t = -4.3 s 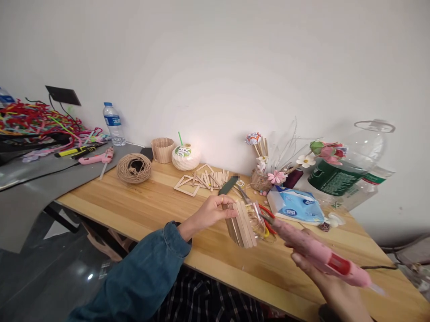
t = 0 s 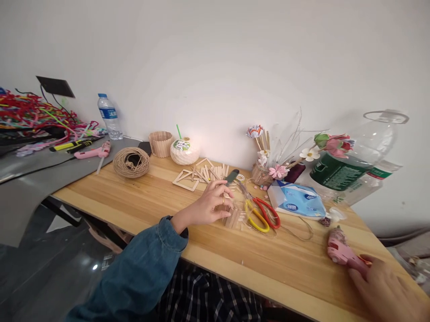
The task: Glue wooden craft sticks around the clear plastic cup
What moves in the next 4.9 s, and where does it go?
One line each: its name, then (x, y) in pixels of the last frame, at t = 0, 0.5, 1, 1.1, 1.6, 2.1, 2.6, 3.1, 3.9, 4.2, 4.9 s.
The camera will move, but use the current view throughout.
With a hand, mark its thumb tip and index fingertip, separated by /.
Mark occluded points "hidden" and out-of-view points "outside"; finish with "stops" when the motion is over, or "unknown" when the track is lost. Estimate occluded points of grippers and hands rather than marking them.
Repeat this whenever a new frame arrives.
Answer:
wooden craft stick: hidden hidden hidden hidden hidden (253, 232) (242, 233) (238, 225) (235, 222) stops
left hand: (229, 214)/(233, 212) (202, 182)/(209, 182) unknown

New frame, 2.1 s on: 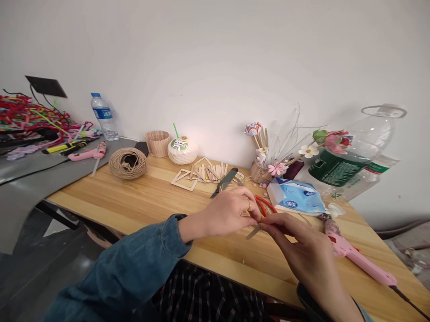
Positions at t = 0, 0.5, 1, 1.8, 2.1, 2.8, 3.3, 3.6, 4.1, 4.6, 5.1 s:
clear plastic cup with craft sticks: (232, 188) (231, 213) (230, 215) (230, 215) (230, 216) (231, 218) stops
wooden craft stick: (254, 232) (243, 232) (238, 225) (235, 222) (235, 222) (234, 223) (235, 223) (237, 222) (237, 221) hidden hidden
left hand: (259, 221)/(258, 220) (231, 220)/(231, 221) (229, 219)/(226, 224) (231, 219)/(224, 221) (230, 221)/(225, 222) (232, 221)/(227, 222) (231, 220)/(227, 220) (229, 219)/(224, 220) (228, 216)/(222, 219) (229, 218)/(222, 222) (230, 222)/(225, 221)
right hand: (266, 222)/(262, 222) (254, 225)/(248, 229) (246, 221)/(243, 224) (242, 218)/(241, 215) (242, 217)/(243, 217) (242, 217)/(241, 218) (242, 217)/(240, 214) (238, 222)/(239, 219) (236, 220)/(240, 227) stops

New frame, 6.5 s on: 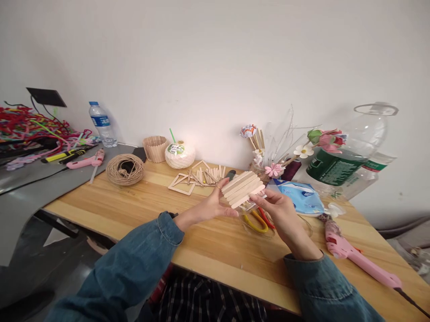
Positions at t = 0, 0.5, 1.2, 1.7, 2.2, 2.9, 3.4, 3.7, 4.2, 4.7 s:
clear plastic cup with craft sticks: (243, 191) (243, 191) (241, 189) (240, 191) (241, 191) (241, 190) (241, 190) (238, 192) (228, 201) (225, 198)
left hand: (237, 214)/(230, 177) (238, 211)/(230, 179) (237, 209)/(226, 178) (236, 210)/(227, 179) (235, 210)/(227, 180) (234, 213)/(226, 177) (239, 222)/(228, 181) (233, 206)/(229, 184) (223, 209)/(221, 173) (221, 211)/(218, 173)
right hand: (250, 196)/(247, 197) (250, 200)/(245, 198) (240, 203)/(251, 190) (259, 193)/(254, 198) (269, 189)/(260, 188) (252, 201)/(248, 197) (251, 202)/(246, 199) (247, 202)/(246, 205) (241, 197)/(240, 194) (274, 184)/(279, 179)

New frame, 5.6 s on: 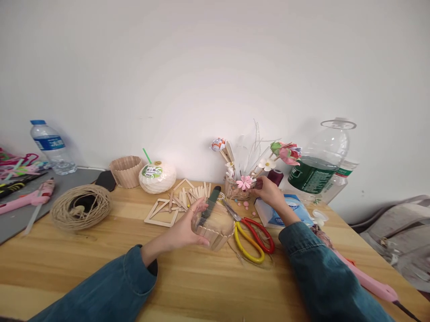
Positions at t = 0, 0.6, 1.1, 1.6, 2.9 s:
clear plastic cup with craft sticks: (213, 226) (212, 226) (213, 228) (211, 229) (223, 244)
right hand: (252, 186)/(255, 182) (249, 197)/(252, 192) (239, 217)/(231, 202) (214, 252)/(216, 210) (218, 282)/(245, 235)

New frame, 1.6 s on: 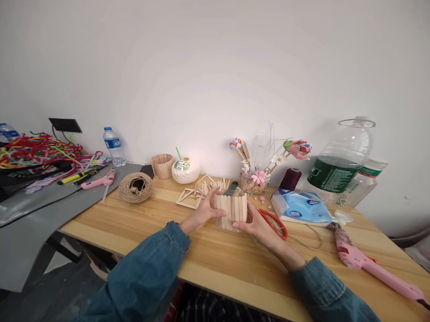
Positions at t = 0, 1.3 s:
clear plastic cup with craft sticks: (230, 208) (239, 213)
left hand: (227, 212)/(221, 186) (223, 209)/(220, 206)
right hand: (233, 222)/(234, 196) (235, 242)/(256, 206)

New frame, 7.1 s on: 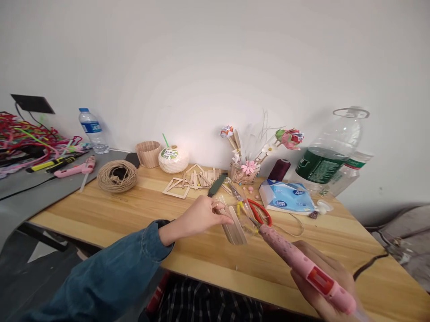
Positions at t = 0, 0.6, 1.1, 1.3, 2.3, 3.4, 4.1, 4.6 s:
clear plastic cup with craft sticks: (236, 222) (245, 231) (246, 231) (244, 227) (239, 211) (214, 213) stops
pink hot glue gun: (306, 267) (302, 275) (300, 274) (301, 275) (301, 277) hidden (329, 253) (329, 253)
left hand: (235, 223)/(228, 225) (244, 232)/(237, 235) (245, 231)/(235, 233) (243, 227)/(232, 229) (232, 211)/(224, 213) (213, 213)/(217, 199) (234, 232)/(247, 186) (211, 218)/(220, 212)
right hand: (296, 264)/(271, 237) (293, 267)/(283, 266) (292, 266)/(283, 267) (294, 266)/(276, 257) (300, 269)/(276, 255) unknown

